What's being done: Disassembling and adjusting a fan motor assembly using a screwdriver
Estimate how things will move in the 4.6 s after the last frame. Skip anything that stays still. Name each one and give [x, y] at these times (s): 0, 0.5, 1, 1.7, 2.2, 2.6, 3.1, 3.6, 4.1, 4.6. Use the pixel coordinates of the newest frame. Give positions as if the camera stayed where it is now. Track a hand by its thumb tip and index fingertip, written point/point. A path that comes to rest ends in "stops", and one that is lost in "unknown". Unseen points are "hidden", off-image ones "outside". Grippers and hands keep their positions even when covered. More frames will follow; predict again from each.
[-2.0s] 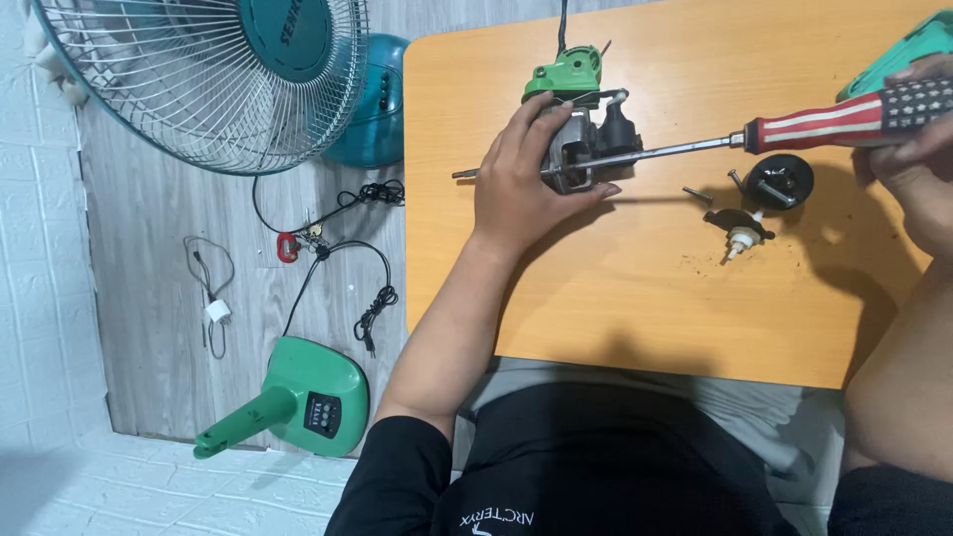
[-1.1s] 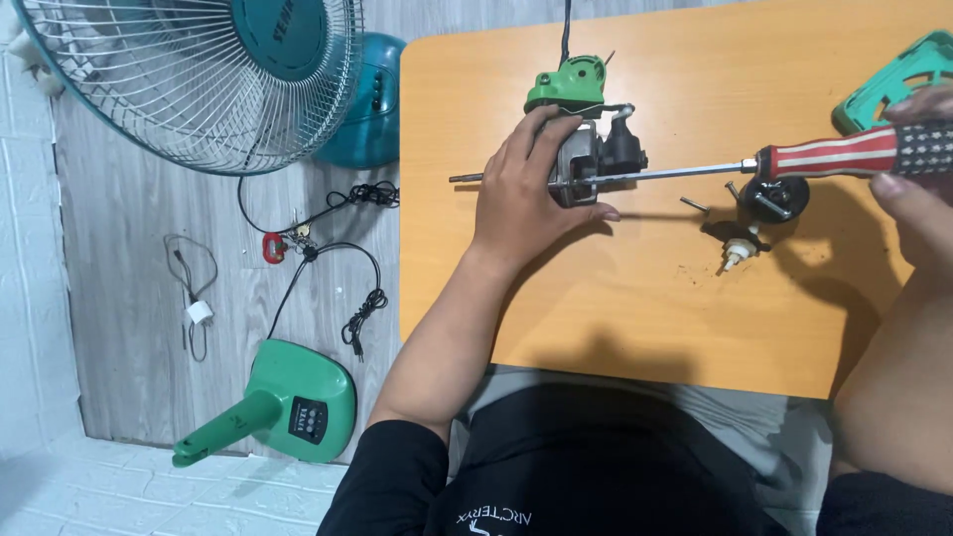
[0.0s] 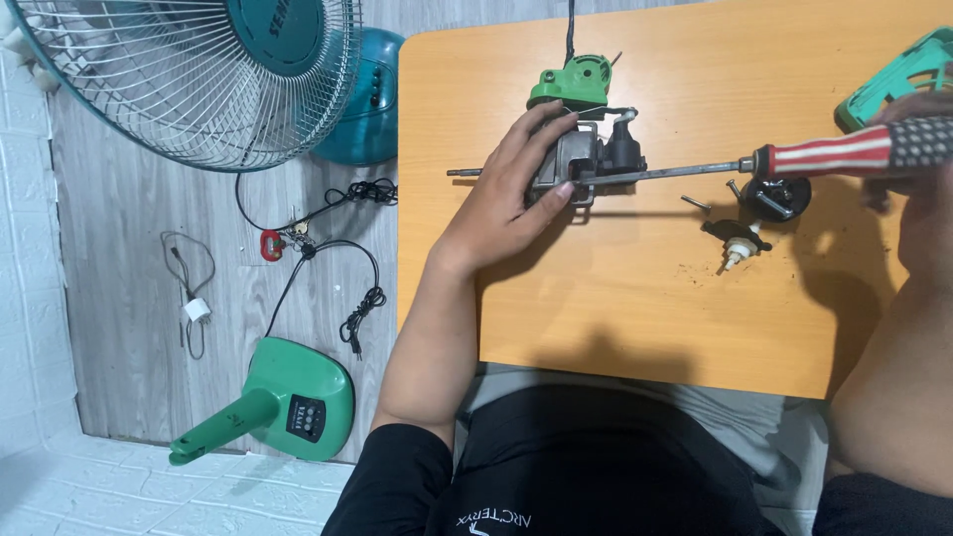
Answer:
left hand: [573, 187]/[572, 119] [558, 204]/[572, 120] stops
right hand: [933, 131]/[890, 124] outside/[922, 81] [935, 128]/[881, 127] [877, 191]/[921, 145] [885, 175]/[897, 102] [859, 174]/[907, 113] [905, 167]/[896, 107] [938, 155]/[896, 105] [934, 157]/[936, 129] [874, 173]/[925, 108]

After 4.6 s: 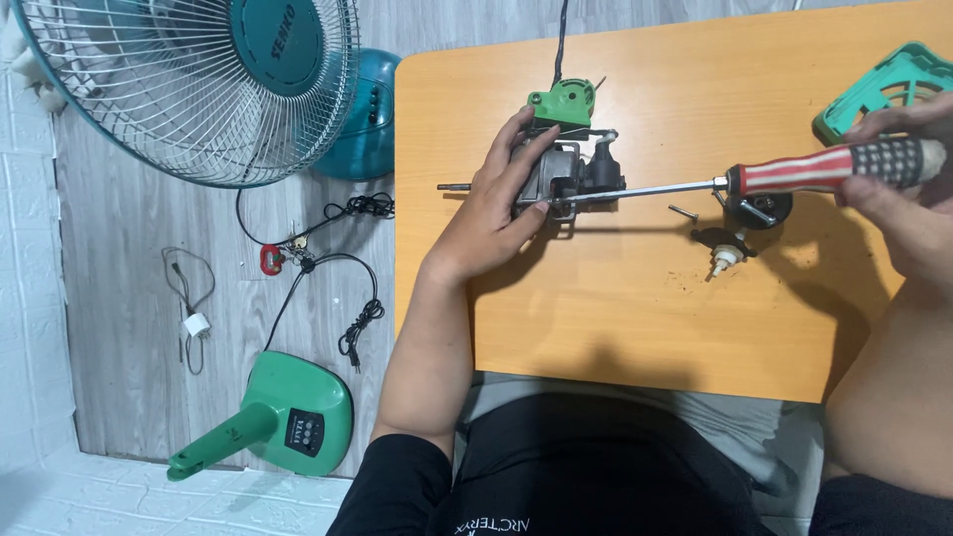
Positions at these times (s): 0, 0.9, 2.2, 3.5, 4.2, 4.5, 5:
right hand: [853, 178]/[897, 117] [822, 202]/[897, 137] [869, 175]/[895, 116] [861, 165]/[896, 96] [900, 151]/[891, 111] [831, 199]/[904, 114] [849, 152]/[875, 99]

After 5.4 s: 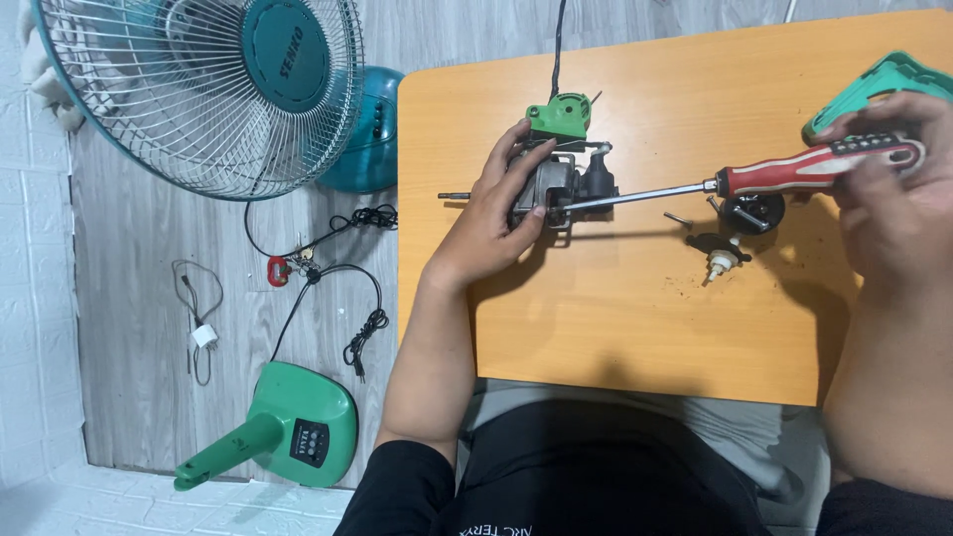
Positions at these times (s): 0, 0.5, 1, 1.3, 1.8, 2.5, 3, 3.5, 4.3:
screwdriver with stars-and-stripes handle: [727, 182] [727, 183] [729, 188] [731, 188] [734, 181] [799, 165] [811, 148] [828, 123] [856, 113]
left hand: [540, 213]/[552, 145] [540, 211]/[552, 144] [540, 213]/[553, 145] [541, 213]/[554, 145] [545, 211]/[556, 146] [555, 218]/[559, 199] [579, 221]/[579, 209] [589, 220]/[585, 212] [617, 247]/[617, 228]
right hand: [863, 149]/[887, 106] [841, 190]/[893, 132] [837, 205]/[884, 130] [830, 210]/[895, 126] [847, 198]/[886, 139] [937, 145]/[918, 115] [949, 128]/[939, 108] outside/[952, 102] outside

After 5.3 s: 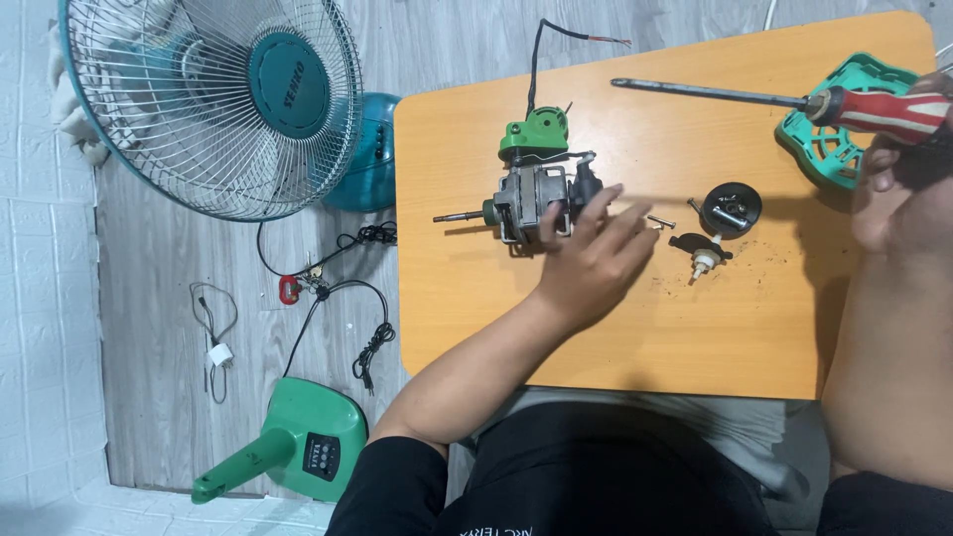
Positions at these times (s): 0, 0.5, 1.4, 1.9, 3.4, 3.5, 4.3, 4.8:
screwdriver with stars-and-stripes handle: [826, 106] [727, 133] [698, 156] stops
left hand: [652, 234]/[647, 226] [565, 218]/[506, 161] [557, 222]/[509, 173] [546, 217]/[507, 176] [546, 223]/[511, 177] [547, 223]/[511, 177] [548, 224]/[500, 175] [549, 223]/[498, 175]
right hand: outside/[926, 96] [850, 116]/[872, 109] [802, 126]/[822, 118] [804, 129]/[822, 120] [785, 167]/[836, 105] [788, 176]/[834, 110] [795, 169]/[822, 116] [808, 168]/[852, 107]

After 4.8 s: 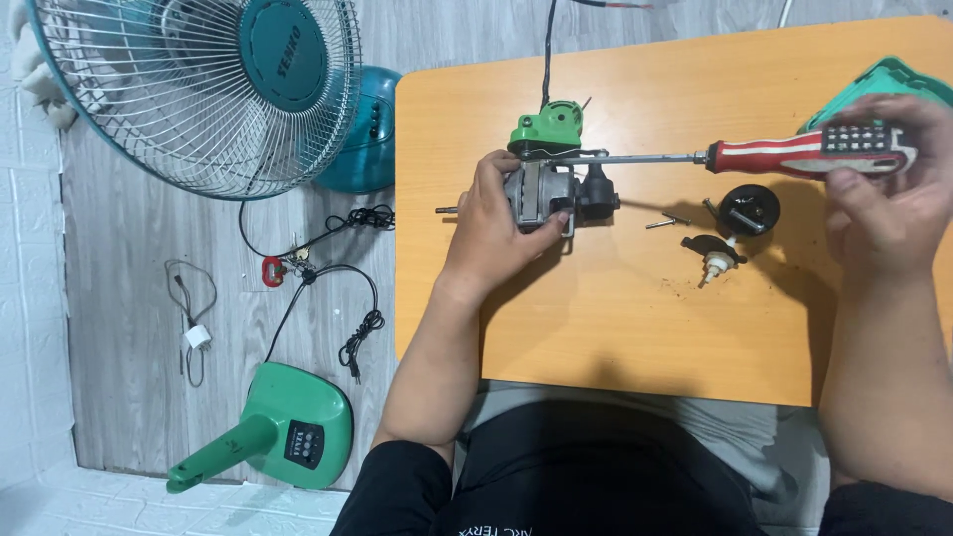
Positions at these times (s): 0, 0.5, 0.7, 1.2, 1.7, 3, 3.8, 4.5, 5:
right hand: [834, 172]/[889, 111] [829, 169]/[860, 130] [837, 153]/[880, 108] [807, 177]/[862, 104] [845, 128]/[828, 111] [840, 144]/[852, 104] [862, 163]/[873, 116] [812, 173]/[828, 129] [861, 156]/[868, 102]

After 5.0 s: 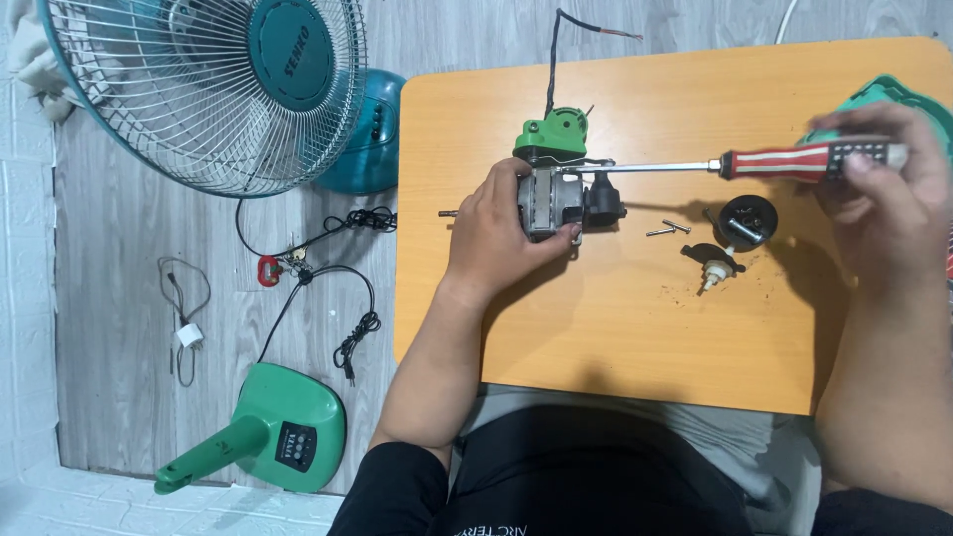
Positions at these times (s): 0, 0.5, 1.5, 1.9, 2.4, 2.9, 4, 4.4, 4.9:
left hand: [572, 224]/[526, 171] [570, 224]/[524, 165] [567, 226]/[521, 165] [567, 226]/[522, 162] [569, 228]/[524, 167] [570, 227]/[524, 164] [570, 222]/[554, 163] [567, 222]/[545, 163] [563, 222]/[542, 157]
right hand: [857, 168]/[864, 116] [844, 167]/[886, 104] [843, 140]/[870, 116] [828, 133]/[827, 127] [844, 142]/[839, 129] [842, 168]/[901, 94] [809, 156]/[845, 126] [827, 155]/[868, 103] [827, 163]/[865, 119]

